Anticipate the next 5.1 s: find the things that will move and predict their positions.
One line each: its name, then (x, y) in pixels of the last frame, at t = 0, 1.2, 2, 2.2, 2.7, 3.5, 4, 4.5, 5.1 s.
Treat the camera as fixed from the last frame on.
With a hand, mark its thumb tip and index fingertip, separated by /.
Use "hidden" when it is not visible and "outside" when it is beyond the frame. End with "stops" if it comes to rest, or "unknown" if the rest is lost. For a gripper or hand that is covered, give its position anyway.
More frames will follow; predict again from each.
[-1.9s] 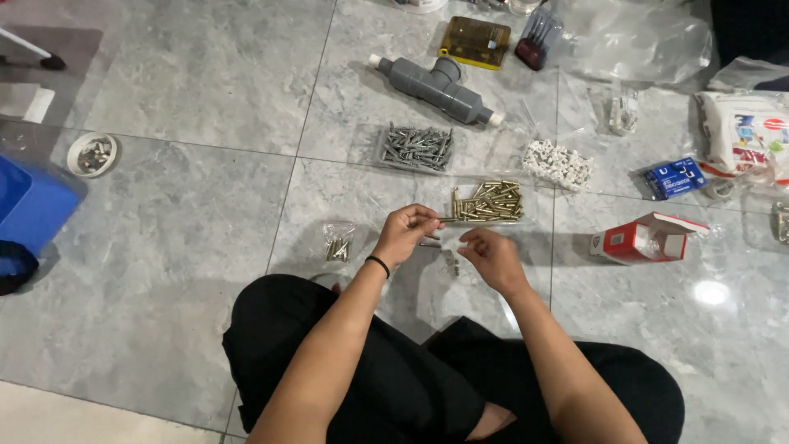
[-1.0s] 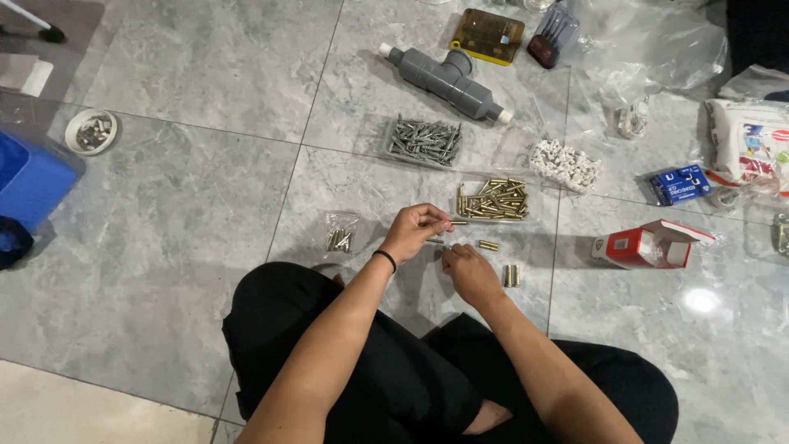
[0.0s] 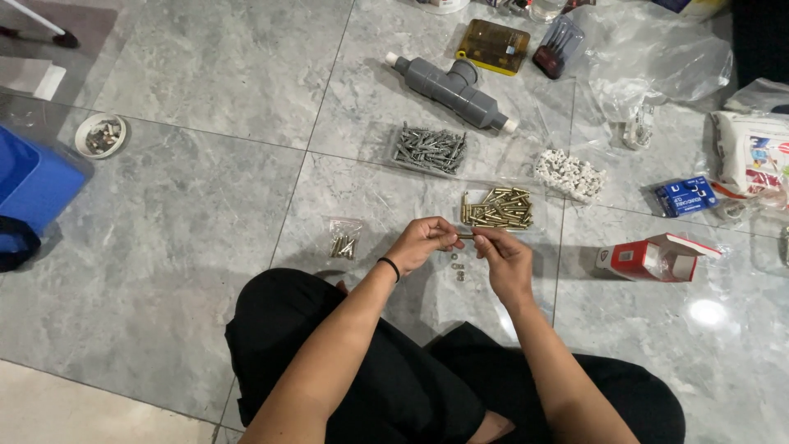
small hex nut: (454, 266) (457, 273) (483, 245) (491, 236) (479, 236) (478, 236) (478, 235) hidden hidden
right hand: (476, 237)/(475, 229) (461, 281)/(473, 278) (492, 244)/(483, 259) (496, 229)/(487, 242) (480, 240)/(481, 229) (476, 239)/(476, 229) (478, 237)/(477, 229) (477, 238)/(476, 237) (473, 245)/(479, 237)

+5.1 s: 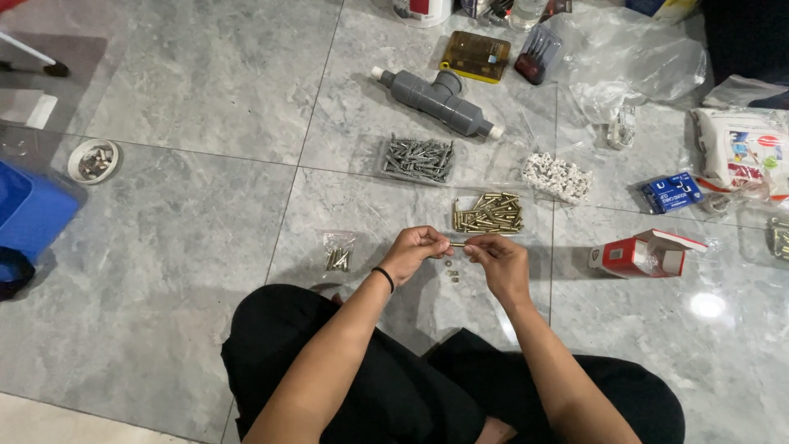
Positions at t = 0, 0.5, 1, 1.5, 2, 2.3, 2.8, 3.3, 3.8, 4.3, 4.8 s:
brass sleeve anchor bolt: (457, 244) (458, 246) (458, 247) (457, 249) (456, 248) (459, 252) (459, 250) (455, 252) (490, 237) (531, 278) (521, 284)
left hand: (448, 244)/(447, 243) (449, 245)/(447, 244) (449, 248)/(448, 246) (452, 251)/(457, 256) (454, 245)/(448, 268) (459, 248)/(457, 255) (453, 254)/(456, 268) (452, 255)/(453, 257) (447, 250)/(449, 257) (429, 233)/(429, 246) (428, 235)/(428, 247)
right hand: (465, 249)/(469, 241) (467, 252)/(468, 244) (473, 244)/(467, 250) (467, 242)/(469, 265) (465, 241)/(462, 259) (466, 244)/(465, 264) (465, 240)/(464, 252) (467, 253)/(463, 255) (492, 250)/(492, 231) (534, 285)/(534, 282) (533, 299)/(529, 297)

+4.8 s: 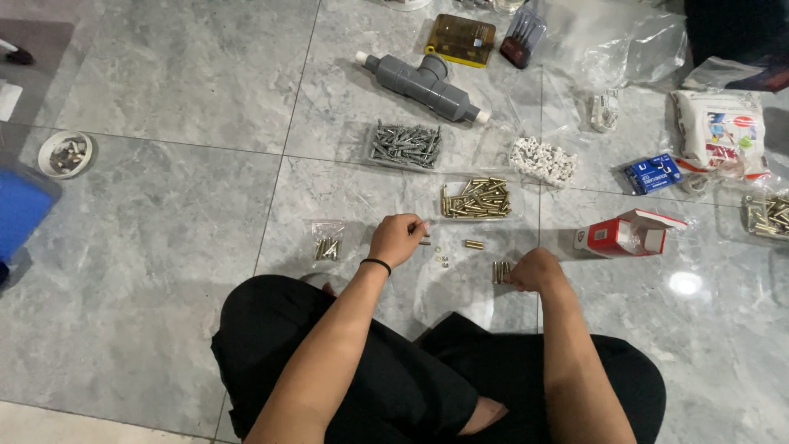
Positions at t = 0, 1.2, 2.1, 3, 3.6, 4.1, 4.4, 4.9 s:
brass anchor sleeve: (473, 243) (473, 243) (473, 243) (474, 244) (476, 238) (479, 237) (479, 234) (478, 227)
left hand: (420, 225)/(420, 237) (419, 228)/(421, 239) (424, 228)/(423, 226) (434, 225)/(434, 222) (437, 226)/(437, 223) (439, 227)/(438, 222) stops
right hand: (524, 285)/(520, 283) (496, 267)/(511, 263) (507, 249)/(517, 244) (484, 251)/(481, 246) (471, 247)/(474, 233) (482, 238)/(477, 220) (481, 240)/(474, 217) (485, 229)/(483, 216)

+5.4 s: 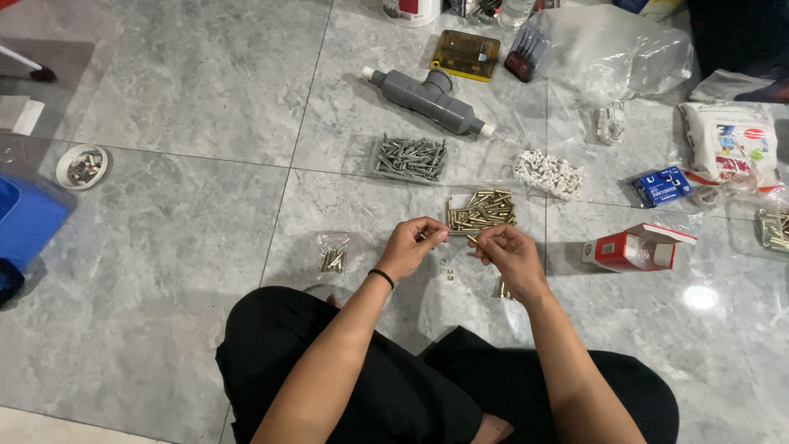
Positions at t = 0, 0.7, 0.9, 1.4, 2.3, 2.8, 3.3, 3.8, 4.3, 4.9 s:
silver threaded bolt: (434, 237) (444, 241) (449, 246) (446, 235) (445, 231) (456, 245) (456, 241) (457, 238) (442, 227) (446, 235)
brass anchor sleeve: (475, 242) (467, 242) (460, 247) (452, 235) (451, 231) (460, 245) (458, 241) (460, 237) (445, 226) (449, 233)
small metal washer: hidden hidden hidden hidden (438, 262) (470, 245) (468, 240) (472, 234) hidden hidden
small hex nut: (451, 279) (451, 279) (451, 279) (451, 279) (451, 279) (451, 279) (451, 279) (451, 279) (447, 281) (460, 263)
right hand: (481, 240)/(483, 236) (477, 240)/(482, 230) (466, 246)/(472, 233) (469, 234)/(463, 242) (441, 277)/(444, 271) (473, 240)/(477, 235) (469, 239)/(471, 236) (478, 233)/(474, 231) (450, 282)/(463, 283) (475, 256)/(469, 273)

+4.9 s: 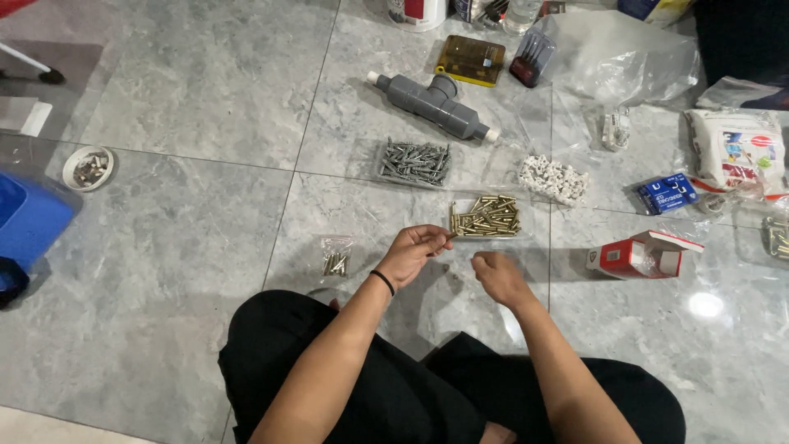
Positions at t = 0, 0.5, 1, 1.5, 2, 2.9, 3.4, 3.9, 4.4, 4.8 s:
silver threaded bolt: (451, 236) (460, 243) (463, 247) (464, 248) (464, 247) (462, 247) (462, 249) (463, 250) (461, 256) (460, 260)
brass anchor sleeve: (454, 234) (462, 243) (465, 247) (465, 248) (465, 247) (463, 247) (463, 249) (464, 250) (461, 256) (460, 260)
small hex nut: (465, 264) (478, 246) (476, 247) (475, 248) (476, 247) hidden hidden hidden hidden hidden
left hand: (445, 239)/(449, 234) (450, 246)/(453, 242) (453, 249)/(455, 247) (455, 249)/(456, 249) (454, 250)/(456, 246) (452, 249)/(454, 249) (453, 249)/(455, 249) (455, 253)/(455, 251) (449, 253)/(458, 257) (449, 258)/(445, 273)
right hand: (479, 257)/(474, 274) (480, 251)/(477, 239) (470, 254)/(478, 240) (469, 258)/(478, 242) (478, 252)/(478, 244) (477, 250)/(473, 242) (472, 252)/(471, 244) (474, 252)/(473, 246) (473, 249)/(468, 256) (469, 249)/(470, 266)

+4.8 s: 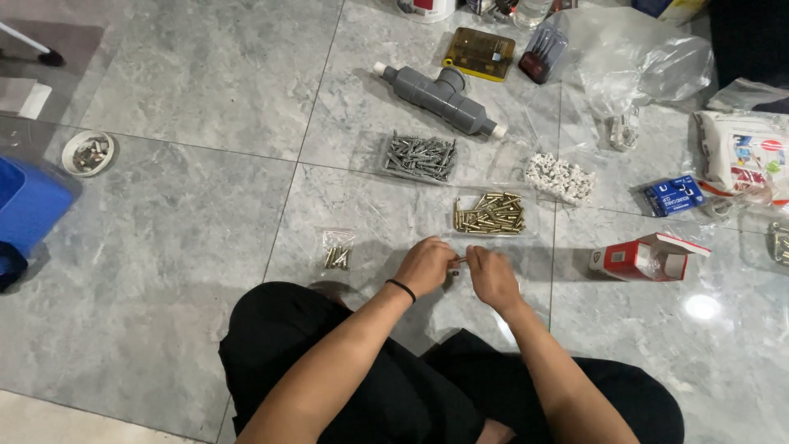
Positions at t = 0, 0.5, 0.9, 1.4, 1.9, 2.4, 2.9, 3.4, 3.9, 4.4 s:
silver threaded bolt: (461, 259) (454, 261) (457, 263) (529, 285) (525, 290) hidden hidden hidden hidden hidden
brass anchor sleeve: (461, 259) (454, 261) (457, 263) (529, 285) (525, 290) hidden hidden hidden hidden hidden
silver threaded bolt: hidden hidden hidden (428, 245) (428, 245) (432, 235) (434, 238) (438, 240) (452, 248) (454, 247)
brass anchor sleeve: hidden hidden hidden (483, 256) (483, 256) (481, 257) (482, 256) (479, 244) (468, 246) (469, 245)
left hand: (450, 257)/(446, 272) (449, 263)/(439, 273) (450, 263)/(453, 262) (416, 239)/(419, 238) (418, 253)/(424, 239) (440, 235)/(438, 236) (442, 240)/(440, 238) (444, 242)/(441, 239) (450, 253)/(447, 249) (451, 253)/(448, 248)
right hand: (470, 248)/(471, 266) (466, 252)/(468, 274) (471, 270)/(467, 269) (535, 288)/(536, 291) (536, 269)/(545, 270) (496, 267)/(494, 258) (488, 266)/(490, 257) (482, 253)/(484, 239) (481, 247)/(482, 246) (484, 242)/(487, 236)

